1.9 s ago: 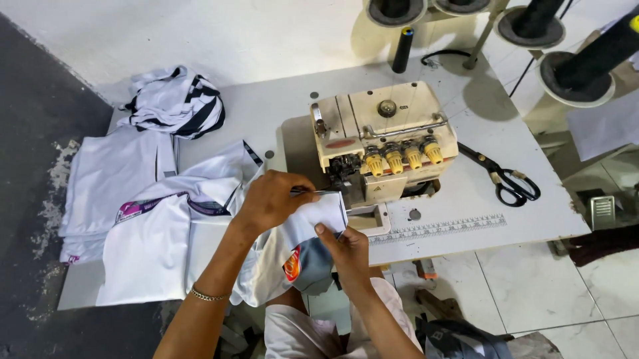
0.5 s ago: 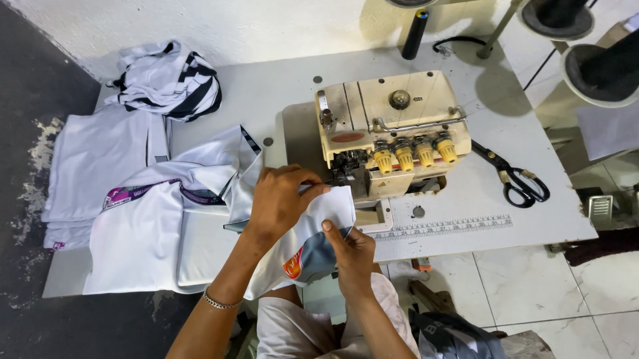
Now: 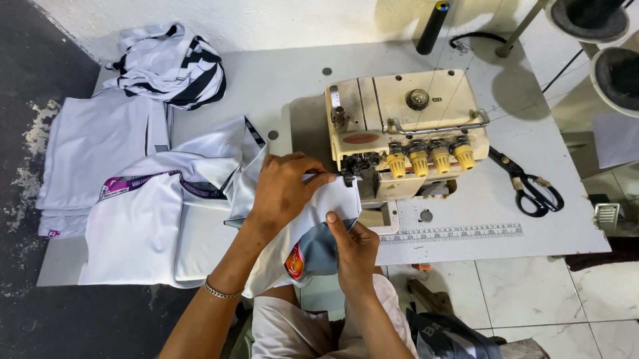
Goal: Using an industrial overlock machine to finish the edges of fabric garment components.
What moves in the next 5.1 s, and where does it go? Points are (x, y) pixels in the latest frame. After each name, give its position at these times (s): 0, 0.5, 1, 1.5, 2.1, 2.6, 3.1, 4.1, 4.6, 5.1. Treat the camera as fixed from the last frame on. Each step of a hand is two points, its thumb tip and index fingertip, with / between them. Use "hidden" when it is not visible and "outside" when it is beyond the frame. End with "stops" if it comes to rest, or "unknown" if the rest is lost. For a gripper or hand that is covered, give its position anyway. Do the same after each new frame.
white and grey garment piece with orange logo: (300, 242) (300, 244) (300, 240) (299, 240) (295, 240) (297, 232) (293, 228) (293, 214) (292, 212) (296, 217)
left hand: (332, 175)/(324, 175) (336, 207)/(339, 198) (335, 209)/(340, 200) (337, 208)/(341, 198) (335, 199)/(340, 189) (337, 194)/(339, 182) (336, 184)/(336, 172) (323, 139)/(326, 115) (323, 136)/(321, 113) (314, 135)/(317, 113)
right hand: (329, 215)/(351, 246) (329, 222)/(330, 224) (330, 229)/(333, 243) (327, 229)/(325, 223) (326, 228)/(325, 236) (322, 232)/(321, 239) (319, 231)/(322, 241) (316, 242)/(314, 241) (331, 246)/(329, 240) (334, 251)/(330, 249)

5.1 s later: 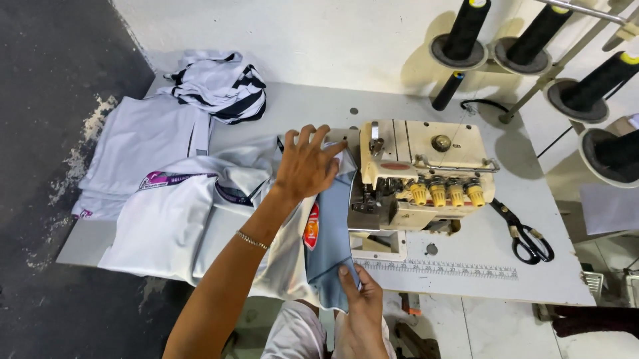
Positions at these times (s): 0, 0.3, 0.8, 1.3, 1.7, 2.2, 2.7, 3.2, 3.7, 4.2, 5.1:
white and grey garment piece with orange logo: (312, 229) (313, 233) (307, 240) (311, 237) (311, 241) (315, 254) (311, 253) (312, 259) (302, 249) (319, 234) (322, 226)
left hand: (339, 160)/(343, 142) (311, 192)/(310, 174) (293, 280)/(310, 264) (308, 295)/(323, 289) (338, 315)/(351, 307) (329, 225)/(326, 207) (327, 207)/(331, 210) (329, 232)/(334, 236) (318, 207)/(319, 203) (331, 206)/(331, 191) (334, 225)/(334, 199)
right hand: (342, 266)/(338, 264) (356, 263)/(353, 259) (358, 264)/(350, 265) (347, 260)/(340, 260) (338, 269)/(332, 273) (341, 272)/(341, 260) (329, 260)/(331, 253) (329, 262)/(331, 257) (331, 258)/(330, 258) (357, 235)/(354, 244) (346, 254)/(351, 249)

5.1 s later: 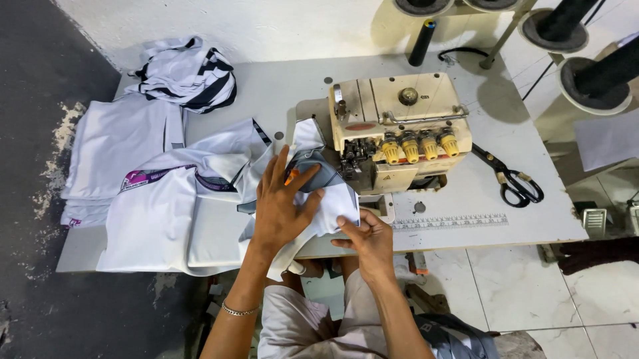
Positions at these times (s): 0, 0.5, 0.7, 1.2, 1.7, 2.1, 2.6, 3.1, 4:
white and grey garment piece with orange logo: (312, 196) (311, 197) (310, 196) (308, 195) (308, 194) (306, 183) (304, 180) stops
left hand: (322, 193)/(318, 167) (327, 189)/(319, 165) (327, 189)/(318, 164) (325, 187)/(323, 163) (326, 186)/(324, 160) (326, 170)/(322, 145) (326, 163)/(321, 138) (337, 174)/(338, 167) (344, 177)/(345, 166)
right hand: (340, 220)/(345, 215) (341, 223)/(343, 221) (341, 222)/(341, 221) (343, 224)/(343, 222) (342, 223)/(343, 217) (346, 202)/(373, 184) (344, 196)/(369, 178) (345, 195)/(369, 174) (347, 191)/(347, 185)

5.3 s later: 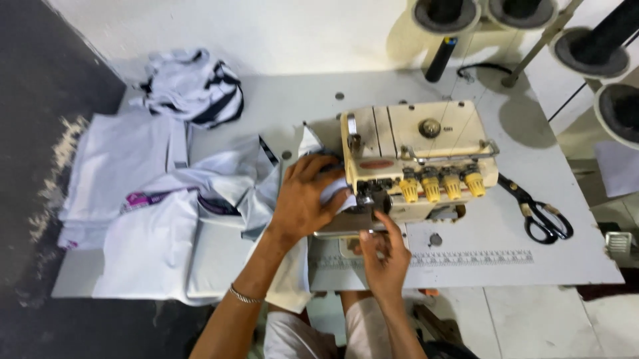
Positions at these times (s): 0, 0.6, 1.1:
white and grey garment piece with orange logo: (292, 214) (278, 221) (273, 228)
left hand: (347, 191)/(346, 176) (321, 170)/(319, 146) (304, 168)/(305, 187)
right hand: (364, 235)/(376, 213) (492, 220)/(489, 217) (527, 215)/(533, 214)

